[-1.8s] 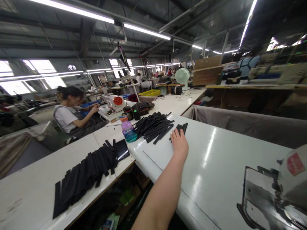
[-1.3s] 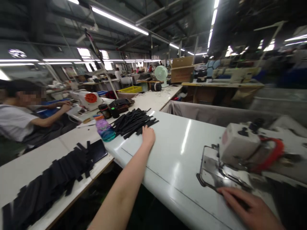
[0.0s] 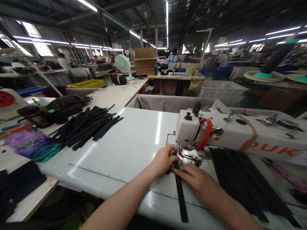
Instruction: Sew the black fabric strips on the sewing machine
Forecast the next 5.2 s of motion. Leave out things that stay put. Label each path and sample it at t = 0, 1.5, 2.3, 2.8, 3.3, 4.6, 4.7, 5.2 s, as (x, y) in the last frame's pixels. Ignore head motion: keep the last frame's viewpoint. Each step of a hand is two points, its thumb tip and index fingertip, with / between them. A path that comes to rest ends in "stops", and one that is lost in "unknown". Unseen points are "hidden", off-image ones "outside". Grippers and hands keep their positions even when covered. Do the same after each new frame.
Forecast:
black fabric strip: (180, 190) (180, 184) (180, 183) (181, 184) (181, 168) (180, 153) (181, 153) (178, 150)
left hand: (178, 159)/(178, 154) (179, 158)/(179, 160) (179, 165)/(180, 165) (178, 162)/(183, 164) (178, 158)/(181, 160) (180, 157)/(183, 159) (180, 159)/(182, 159) (176, 145)/(177, 146)
right hand: (190, 175)/(174, 170) (192, 172)/(178, 166) (187, 172)/(179, 166) (188, 170)/(179, 164) (190, 175)/(184, 180) (191, 168)/(180, 160) (191, 168)/(180, 160) (192, 168)/(182, 163)

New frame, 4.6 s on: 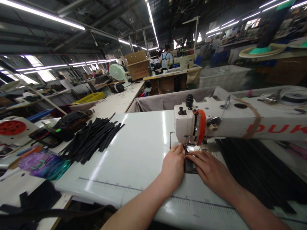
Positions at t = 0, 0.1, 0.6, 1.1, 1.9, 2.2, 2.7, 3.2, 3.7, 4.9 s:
black fabric strip: (185, 150) (185, 150) (183, 147) (184, 169) (188, 172) (187, 164) (186, 152) (185, 149) (185, 149) (144, 137)
left hand: (186, 155)/(189, 156) (186, 156)/(188, 156) (179, 142)/(181, 143) (184, 158)/(186, 156) (185, 155)/(189, 159) (185, 153)/(187, 160) (183, 154)/(188, 157) (185, 155)/(187, 156) (186, 153)/(187, 154) (155, 139)/(156, 143)
right hand: (199, 164)/(186, 158) (198, 164)/(186, 158) (200, 164)/(188, 161) (194, 164)/(185, 161) (196, 165)/(186, 161) (198, 167)/(189, 166) (198, 165)/(189, 163) (198, 161)/(187, 155) (197, 162)/(187, 155) (223, 165)/(226, 170)

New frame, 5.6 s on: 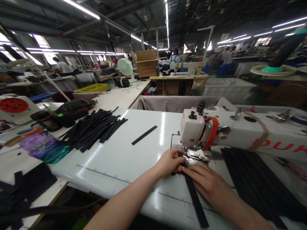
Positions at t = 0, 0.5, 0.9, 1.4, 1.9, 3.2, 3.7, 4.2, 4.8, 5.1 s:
black fabric strip: (144, 135) (144, 135) (144, 135) (144, 135) (144, 135) (144, 135) (144, 135) (142, 133) (115, 132) (115, 132)
black fabric strip: (193, 192) (188, 184) (188, 183) (189, 180) (187, 174) (185, 153) (186, 153) (173, 145) (161, 138) (185, 175)
left hand: (187, 160)/(187, 156) (184, 158)/(185, 161) (184, 158)/(184, 161) (185, 157)/(185, 162) (184, 155)/(186, 161) (186, 155)/(186, 161) (186, 155)/(186, 162) (145, 137)/(147, 132) (173, 144)/(172, 144) (183, 160)/(183, 160)
right hand: (196, 176)/(180, 168) (194, 173)/(184, 164) (193, 173)/(183, 163) (193, 172)/(183, 163) (196, 172)/(185, 167) (197, 169)/(185, 160) (197, 168)/(185, 160) (197, 168)/(188, 164) (196, 168)/(187, 165) (193, 168)/(184, 163)

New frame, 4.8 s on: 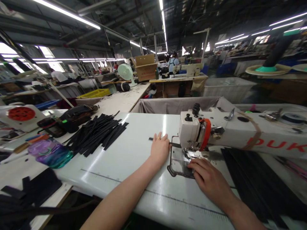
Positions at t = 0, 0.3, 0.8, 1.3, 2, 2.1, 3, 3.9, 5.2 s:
black fabric strip: (162, 141) (186, 177) (186, 177) (186, 175) (186, 159) (186, 158) (186, 154) (184, 153) (143, 136)
left hand: (173, 146)/(173, 146) (183, 162)/(184, 161) (185, 160)/(187, 162) (186, 158)/(186, 162) (184, 158)/(187, 162) (184, 158)/(187, 162) (186, 160)/(187, 160) (186, 161)/(188, 160) unknown
right hand: (196, 169)/(188, 167) (193, 170)/(185, 165) (193, 169)/(185, 164) (195, 171)/(185, 163) (197, 170)/(188, 168) (197, 169)/(187, 165) (196, 169)/(187, 162) (199, 167)/(197, 173) unknown

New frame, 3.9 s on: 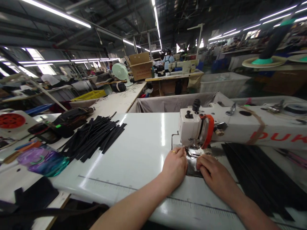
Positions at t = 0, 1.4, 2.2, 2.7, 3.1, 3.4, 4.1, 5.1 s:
black fabric strip: (185, 151) (142, 136) stops
black fabric strip: hidden hidden hidden (189, 179) (191, 184) (191, 182) (191, 179) (187, 163)

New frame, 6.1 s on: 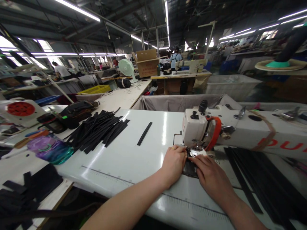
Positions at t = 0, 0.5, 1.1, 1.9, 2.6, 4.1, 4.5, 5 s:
black fabric strip: (188, 153) (184, 148) (180, 170) (189, 175) (190, 162) (188, 152) (187, 151) (157, 135)
left hand: (188, 155)/(187, 159) (183, 151)/(186, 151) (185, 158)/(186, 161) (188, 161)/(189, 164) (187, 158)/(190, 162) (188, 159)/(189, 159) (185, 154)/(188, 156) (161, 140)/(160, 144)
right hand: (199, 166)/(189, 159) (200, 166)/(190, 160) (197, 167)/(188, 161) (197, 166)/(191, 162) (197, 172)/(192, 174) (197, 166)/(190, 161) (197, 166)/(190, 162) (231, 167)/(231, 171)

